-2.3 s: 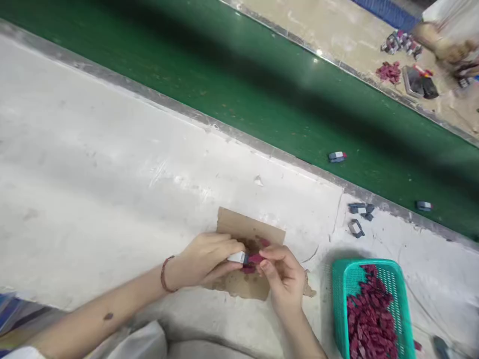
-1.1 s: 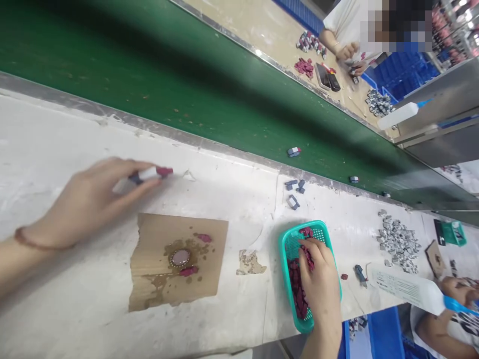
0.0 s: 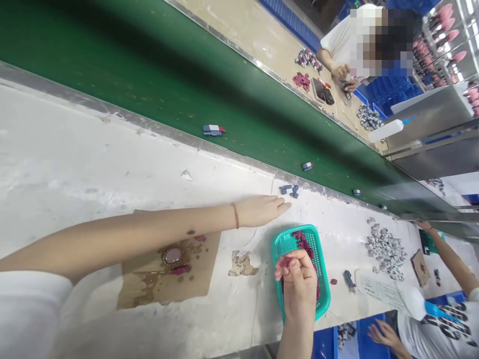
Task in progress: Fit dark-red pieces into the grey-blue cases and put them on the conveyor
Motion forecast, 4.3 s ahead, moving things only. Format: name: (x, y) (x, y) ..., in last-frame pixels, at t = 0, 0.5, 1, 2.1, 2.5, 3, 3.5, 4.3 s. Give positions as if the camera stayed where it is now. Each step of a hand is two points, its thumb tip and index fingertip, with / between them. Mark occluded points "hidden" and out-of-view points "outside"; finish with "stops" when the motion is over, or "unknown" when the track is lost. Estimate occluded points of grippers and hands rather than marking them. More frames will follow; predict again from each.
grey-blue case: (243, 203) (171, 201) (148, 218) (149, 239) (147, 242) (139, 250) (176, 137) (215, 123)
dark-red piece: (285, 262) (155, 258) (150, 246) (159, 233) (149, 235) (150, 246) (193, 138) (226, 123)
left hand: (276, 209)/(286, 210) (181, 200)/(183, 194) (154, 229)/(171, 213) (155, 247)/(170, 244) (160, 250)/(165, 251) (152, 262)/(164, 261) (186, 145)/(189, 146) (287, 194)/(294, 195)
right hand: (291, 256)/(286, 259) (173, 253)/(170, 265) (173, 248)/(165, 266) (185, 231)/(189, 242) (175, 236)/(176, 245) (172, 248)/(171, 259) (294, 247)/(288, 243) (301, 242)/(298, 234)

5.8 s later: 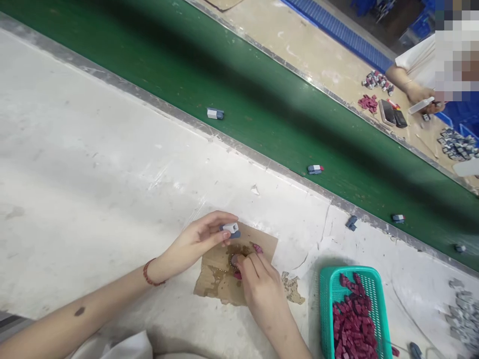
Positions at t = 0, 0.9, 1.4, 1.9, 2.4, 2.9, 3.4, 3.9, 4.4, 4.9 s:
grey-blue case: (231, 230) (234, 249) (234, 250) (237, 255) (269, 198) (284, 148) (380, 206) stops
grey-blue case: (216, 114) (216, 114) (216, 114) (216, 114) (216, 114) (216, 114) (326, 170) (250, 217) (232, 238) (234, 248)
dark-red piece: (235, 260) (251, 254) (244, 252) (248, 257) (285, 204) (348, 208) (387, 210) stops
dark-red piece: hidden hidden hidden hidden hidden hidden (347, 287) (239, 265) (237, 262) (254, 259)
left hand: (233, 230)/(237, 223) (236, 256)/(236, 246) (238, 256)/(238, 248) (239, 258)/(240, 253) (253, 193)/(249, 185) (281, 145)/(279, 145) (305, 170)/(309, 170) (250, 219)/(246, 217) (239, 239)/(239, 224) (239, 249)/(236, 257)
right hand: (242, 261)/(233, 266) (252, 259)/(253, 258) (247, 259)/(240, 261) (252, 261)/(246, 265) (330, 277)/(320, 272) (351, 286)/(341, 283) (346, 292)/(344, 283) (244, 267)/(232, 270) (241, 264)/(233, 271) (258, 260)/(255, 259)

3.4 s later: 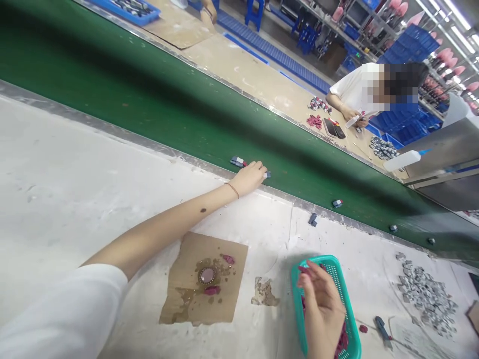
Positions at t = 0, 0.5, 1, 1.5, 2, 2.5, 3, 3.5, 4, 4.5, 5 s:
grey-blue case: (266, 174) (203, 219) (188, 241) (191, 250) (193, 259) (195, 263) (211, 243) (243, 209) (266, 184) stops
grey-blue case: (313, 219) (313, 219) (313, 219) (313, 219) (313, 219) (313, 219) (313, 219) (313, 219) (318, 217) (251, 227) (192, 239)
dark-red piece: (305, 270) (201, 269) (199, 267) (215, 260) (206, 259) (208, 263) (222, 243) (251, 211) (273, 187) stops
dark-red piece: hidden hidden hidden hidden hidden hidden hidden hidden (329, 287) (271, 270) (192, 265)
left hand: (265, 177)/(269, 177) (211, 225)/(209, 225) (201, 245)/(203, 233) (203, 256)/(202, 266) (204, 263)/(203, 277) (205, 269)/(199, 284) (201, 254)/(215, 240) (262, 181)/(265, 178) (317, 230)/(319, 228) (257, 227)/(259, 226) (201, 245)/(195, 238)
right hand: (302, 274)/(303, 267) (211, 273)/(200, 280) (208, 271)/(202, 281) (224, 263)/(221, 263) (215, 265)/(210, 266) (215, 267)/(212, 271) (292, 274)/(283, 273) (319, 277)/(314, 278) (328, 281)/(314, 281) (274, 265)/(265, 268) (208, 271)/(205, 281)

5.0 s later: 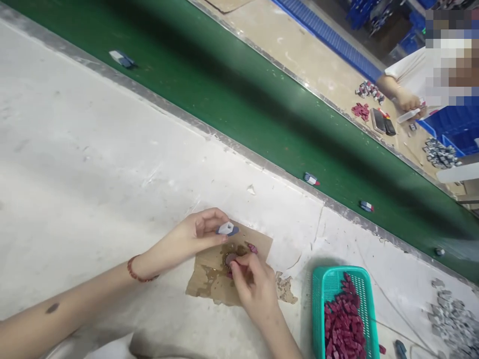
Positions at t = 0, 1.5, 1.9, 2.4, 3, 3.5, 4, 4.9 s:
grey-blue case: (228, 229) (232, 252) (234, 266) (261, 189) (278, 147) stops
grey-blue case: (122, 59) (122, 59) (122, 59) (122, 59) (192, 132) (235, 177) (232, 236) (225, 236)
dark-red piece: (233, 262) (238, 248) (244, 271) (276, 196) (280, 139) stops
dark-red piece: hidden hidden hidden hidden hidden (340, 295) (260, 267) (233, 259)
left hand: (235, 237)/(227, 227) (232, 255)/(245, 253) (238, 270)/(240, 268) (262, 190)/(258, 189) (223, 126)/(225, 121) (237, 164)/(235, 163) (238, 239)/(236, 232) (231, 234)/(239, 224)
right hand: (236, 262)/(232, 271) (246, 251)/(243, 263) (250, 265)/(241, 280) (313, 273)/(300, 268) (328, 298)/(318, 284) (342, 299)/(339, 282) (263, 264)/(264, 271) (241, 262)/(226, 275)

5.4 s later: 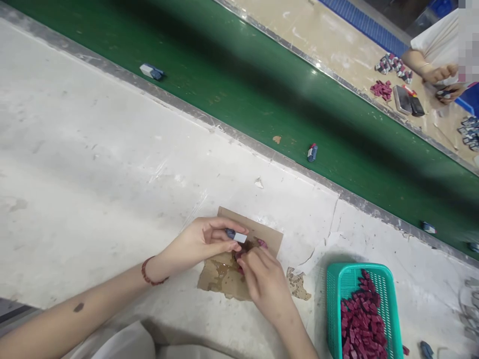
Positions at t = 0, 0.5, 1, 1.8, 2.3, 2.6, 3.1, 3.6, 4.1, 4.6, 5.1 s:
grey-blue case: (237, 235) (230, 223) (229, 225) (238, 257) (271, 276) (296, 188) (310, 162) stops
grey-blue case: (152, 72) (152, 72) (152, 72) (152, 72) (152, 72) (152, 72) (152, 72) (255, 143) (229, 218) (226, 222) (226, 239)
dark-red piece: (239, 255) (260, 250) (262, 246) (251, 257) (291, 281) (310, 191) (317, 169) stops
dark-red piece: hidden hidden hidden hidden hidden hidden hidden (322, 281) (236, 254) (231, 249) (250, 253)
left hand: (242, 244)/(245, 234) (226, 219)/(236, 219) (224, 229)/(230, 229) (240, 263)/(244, 262) (251, 276)/(255, 271) (282, 183)/(278, 180) (274, 142)/(280, 133) (266, 153)/(255, 147) (239, 224)/(237, 217) (235, 230)/(232, 219) (235, 246)/(238, 244)
right hand: (245, 259)/(238, 273) (262, 251)/(261, 256) (268, 250)/(266, 250) (253, 263)/(248, 270) (270, 281)/(262, 276) (367, 315)/(355, 307) (354, 306)/(346, 305) (321, 281)/(316, 273) (241, 253)/(238, 274) (242, 253)/(236, 271) (265, 244)/(271, 265)

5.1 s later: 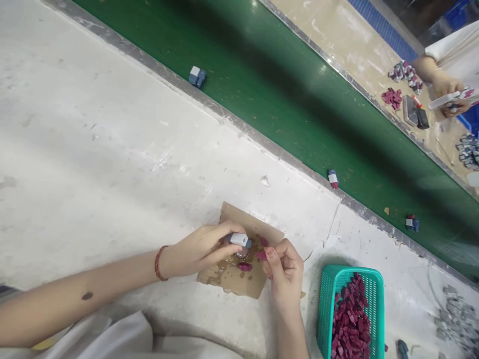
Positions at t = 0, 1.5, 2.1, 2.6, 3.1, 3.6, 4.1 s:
grey-blue case: (239, 240) (285, 187) (336, 153) stops
grey-blue case: (197, 77) (197, 77) (264, 129) (266, 181) (244, 233) (243, 233) (234, 231)
dark-red piece: (261, 256) (298, 192) (344, 157) stops
dark-red piece: hidden hidden hidden (359, 312) (261, 263) (242, 251) (242, 252)
left hand: (240, 244)/(242, 242) (279, 187)/(277, 183) (263, 135)/(261, 120) (271, 177)/(266, 167) (248, 233)/(249, 231) (241, 234)/(248, 231) (237, 235)/(235, 227)
right hand: (272, 246)/(275, 266) (333, 281)/(321, 274) (346, 310)/(335, 303) (365, 313)/(350, 296) (261, 260)/(261, 272) (249, 257)/(241, 272) (250, 258)/(241, 273)

